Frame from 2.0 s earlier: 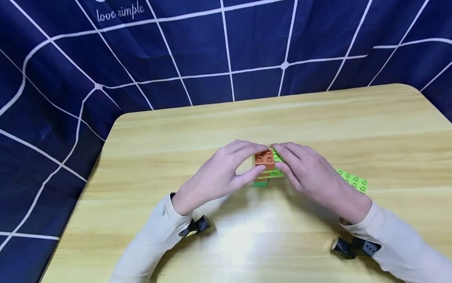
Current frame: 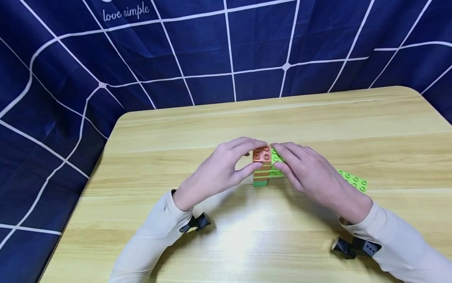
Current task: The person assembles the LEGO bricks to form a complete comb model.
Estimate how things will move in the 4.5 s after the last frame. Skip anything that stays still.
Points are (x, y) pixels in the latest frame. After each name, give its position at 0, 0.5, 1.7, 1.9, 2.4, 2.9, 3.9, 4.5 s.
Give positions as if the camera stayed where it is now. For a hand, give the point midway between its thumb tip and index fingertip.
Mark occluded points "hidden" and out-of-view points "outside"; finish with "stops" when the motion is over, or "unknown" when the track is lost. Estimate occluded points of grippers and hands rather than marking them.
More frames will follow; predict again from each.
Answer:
right hand: (281, 155) (279, 149) (271, 150) (270, 151) (270, 151) (270, 151) (269, 154) (305, 151)

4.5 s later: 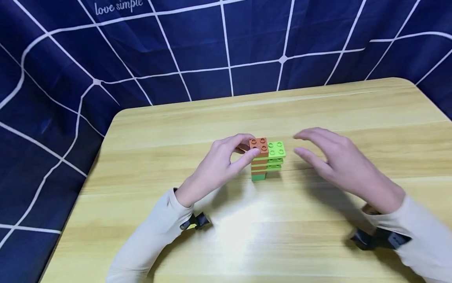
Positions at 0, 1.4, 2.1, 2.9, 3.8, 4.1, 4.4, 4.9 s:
lime green 2x4 plate: hidden (347, 171) (345, 169) (320, 133) (278, 122) (270, 124) (267, 128) (258, 138)
right hand: (303, 143) (367, 174) (366, 171) (341, 135) (297, 123) (289, 127) (289, 132) (281, 139)

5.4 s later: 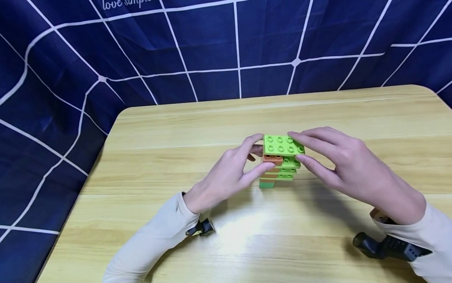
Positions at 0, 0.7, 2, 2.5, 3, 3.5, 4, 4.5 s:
right hand: (302, 146) (302, 151) (289, 150) stops

